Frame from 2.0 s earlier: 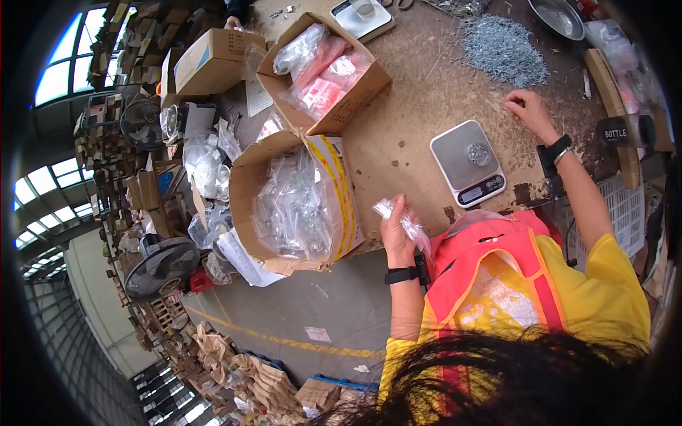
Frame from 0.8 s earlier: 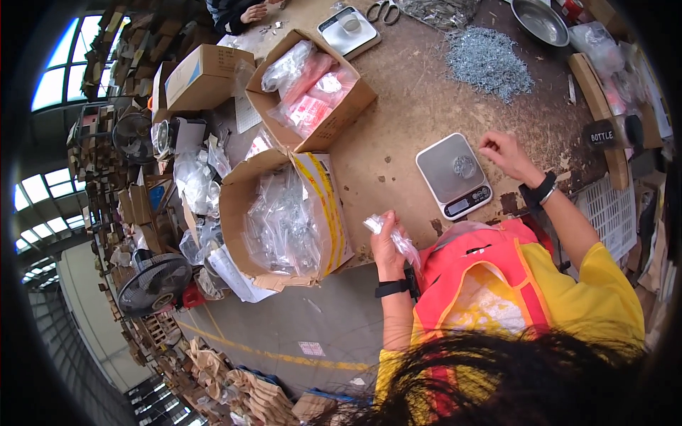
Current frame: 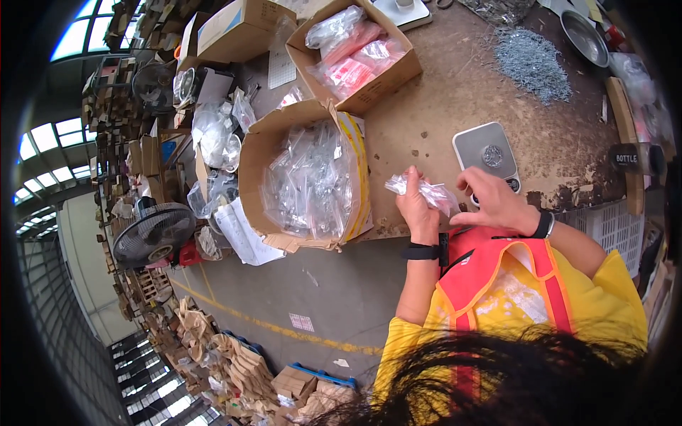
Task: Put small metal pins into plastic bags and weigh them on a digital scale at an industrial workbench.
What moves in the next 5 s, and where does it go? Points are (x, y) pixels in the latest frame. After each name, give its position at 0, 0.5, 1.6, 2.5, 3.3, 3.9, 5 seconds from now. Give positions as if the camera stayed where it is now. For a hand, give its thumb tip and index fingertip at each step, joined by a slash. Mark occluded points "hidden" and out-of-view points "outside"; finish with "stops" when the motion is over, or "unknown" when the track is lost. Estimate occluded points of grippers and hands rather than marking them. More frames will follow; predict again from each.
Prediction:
small clear cup for metal pins: (491, 155) (491, 155) (491, 155) (494, 157) (473, 169) (470, 144) (527, 131)
bunch of empty clear plastic bags: (422, 192) (429, 191) (409, 192) (423, 187) (441, 189) (441, 184) (420, 196)
small clear zip bag: hidden (471, 160) (420, 167) (422, 168) (443, 166) (453, 168) (432, 172)
left hand: (411, 167)/(412, 169) (435, 166)/(434, 161) (413, 169)/(412, 169) (430, 173)/(424, 177) (450, 176)/(444, 174) (446, 178)/(443, 168) (423, 182)/(423, 174)
right hand: (462, 206)/(467, 184) (485, 152)/(487, 151) (516, 139)/(524, 137) (499, 172)/(497, 142) (467, 184)/(470, 162) (462, 158)/(475, 139) (520, 141)/(527, 119)

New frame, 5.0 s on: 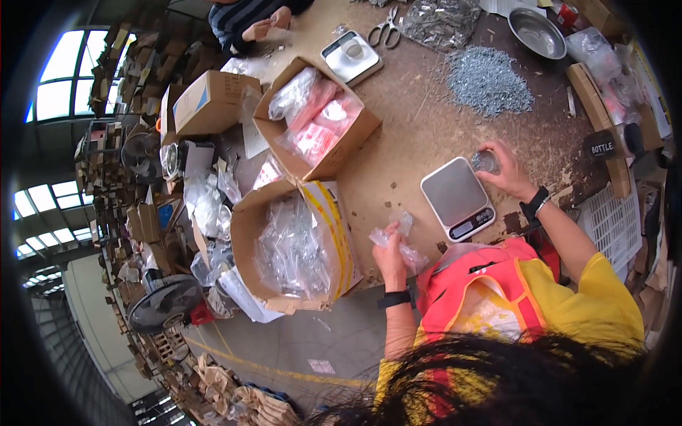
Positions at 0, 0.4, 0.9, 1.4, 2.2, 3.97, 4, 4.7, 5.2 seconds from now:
small clear cup for metal pins: (485, 162) (455, 189) stops
bunch of empty clear plastic bags: (396, 246) (397, 255) (396, 253) (398, 251) (406, 245) (392, 246) (393, 244) (398, 229) (410, 225)
small clear zip bag: (404, 222) (402, 230) (402, 229) (411, 232) (421, 227) hidden hidden hidden hidden
left hand: (397, 233)/(396, 225) (395, 241)/(396, 235) (396, 239)/(395, 233) (402, 240)/(404, 238) (411, 230)/(411, 229) (382, 225)/(384, 223) (381, 224)/(384, 222) (414, 217)/(412, 211) (423, 217)/(418, 215)
right hand: (482, 171)/(485, 147) (477, 185)/(476, 162) (491, 165)/(491, 160) (451, 211)/(442, 207) (425, 217)/(417, 207) (398, 254)/(392, 230) (412, 254)/(408, 231) (415, 212)/(411, 201) (416, 217)/(426, 209)

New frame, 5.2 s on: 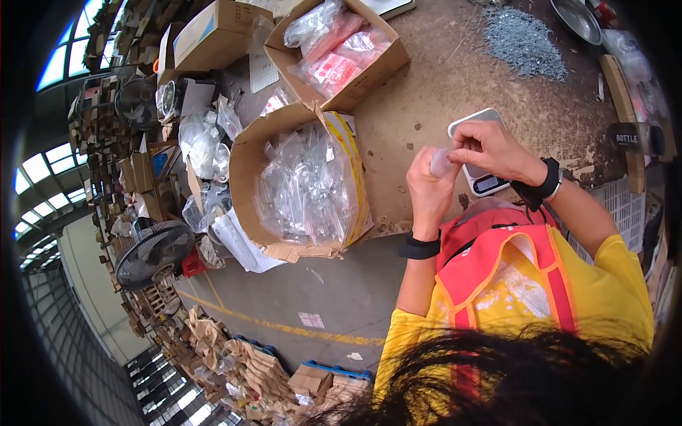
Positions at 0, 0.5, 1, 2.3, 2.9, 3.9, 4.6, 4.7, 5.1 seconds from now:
small clear cup for metal pins: (489, 138) (489, 138) (472, 168) (471, 130) (548, 73) (544, 87) (492, 139) stops
bunch of empty clear plastic bags: (440, 166) (412, 180) (429, 179) (436, 184) (421, 193) (413, 196) (420, 194) stops
small clear zip bag: (451, 155) (417, 155) (415, 151) (442, 167) (434, 170) (425, 171) (440, 179) (443, 183) (442, 176)
left hand: (455, 160)/(451, 156) (420, 164)/(418, 163) (433, 166)/(427, 166) (436, 172)/(434, 165) (426, 179)/(423, 170) (419, 181)/(418, 178) (431, 183)/(430, 181) (434, 181)/(433, 178) (429, 177)/(426, 173)
right hand: (453, 156)/(463, 150) (501, 152)/(504, 113) (473, 182)/(466, 149) (461, 146)/(473, 134) (539, 76)/(551, 65) (536, 92)/(548, 80) (459, 176)/(443, 177) (450, 177)/(441, 176) (448, 166)/(446, 161)

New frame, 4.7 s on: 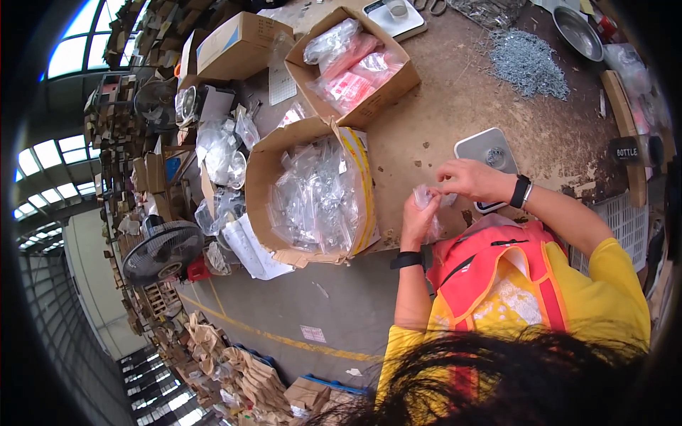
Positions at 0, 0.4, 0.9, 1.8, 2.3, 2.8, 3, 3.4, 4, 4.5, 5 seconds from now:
bunch of empty clear plastic bags: (427, 207) (426, 208) (426, 211) (429, 208) (329, 259) (436, 217) (437, 216) (429, 215) (429, 204) (438, 201) (442, 204)
small clear zip bag: (448, 198) (447, 191) (446, 191) (446, 190) (358, 209) hidden hidden hidden hidden hidden hidden
small clear zip bag: hidden hidden hidden hidden hidden hidden hidden hidden hidden (461, 178) (476, 179)
left hand: (439, 197)/(439, 193) (435, 193)/(432, 188) (432, 197)/(431, 193) (437, 194)/(438, 193) (320, 231)/(319, 229) (442, 193)/(435, 193) (442, 192)/(437, 192) (433, 191)/(429, 191) (421, 180)/(421, 179) (440, 179)/(437, 176) (453, 181)/(454, 182)
right hand: (454, 192)/(446, 191) (453, 182)/(451, 177) (455, 181)/(451, 171) (453, 184)/(452, 173) (519, 121)/(520, 113) (531, 107)/(549, 90) (532, 93)/(541, 82) (537, 100)/(537, 96) (487, 183)/(484, 170) (476, 159)/(477, 165) (496, 160)/(494, 155)

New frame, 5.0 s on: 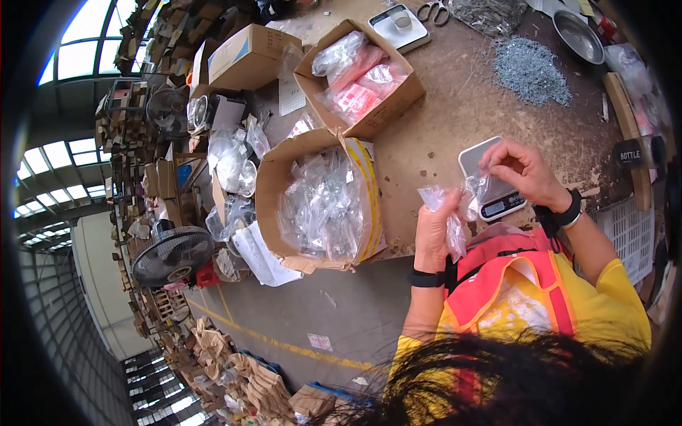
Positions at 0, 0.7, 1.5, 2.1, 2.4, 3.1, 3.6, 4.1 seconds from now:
bunch of empty clear plastic bags: (444, 214) (454, 211) (422, 221) (426, 207) (422, 218) (425, 224) (422, 220) (422, 218)
small clear zip bag: (476, 189) (483, 188) (427, 193) hidden hidden (429, 202) (427, 195) (428, 196)
left hand: (454, 191)/(456, 192) (465, 191)/(463, 189) (429, 201)/(427, 201) (431, 200)/(422, 200) (427, 206)/(420, 210) stops
right hand: (495, 170)/(493, 164) (491, 175)/(496, 171) (516, 152)/(527, 145) (540, 92)/(539, 87) (543, 93)/(543, 92) (503, 163)/(503, 160) (507, 157)/(507, 157) (523, 124)/(524, 122)

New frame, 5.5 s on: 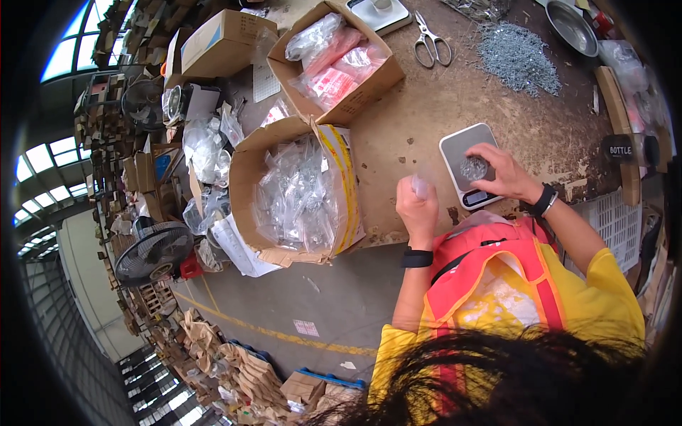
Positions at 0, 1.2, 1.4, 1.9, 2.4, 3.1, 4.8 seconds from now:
small clear cup for metal pins: (474, 167) (501, 125) (539, 121) (535, 102) (482, 156) stops
bunch of empty clear plastic bags: (421, 191) (418, 202) (412, 203) (411, 204) (409, 202) (405, 213) (418, 204)
small clear zip bag: (419, 174) (426, 184) (422, 186) (424, 182) (423, 183) (419, 193) (438, 194)
left hand: (426, 182)/(420, 180) (420, 189)/(416, 181) (415, 191)/(415, 184) (416, 191)/(417, 185) (414, 190)/(415, 186) (409, 200)/(410, 197) (429, 194)/(428, 193)
right hand: (476, 184)/(469, 152) (493, 136)/(506, 129) (530, 126)/(543, 121) (526, 104)/(540, 100) (487, 172)/(493, 157) (529, 81)/(531, 78) (453, 194)/(443, 189)

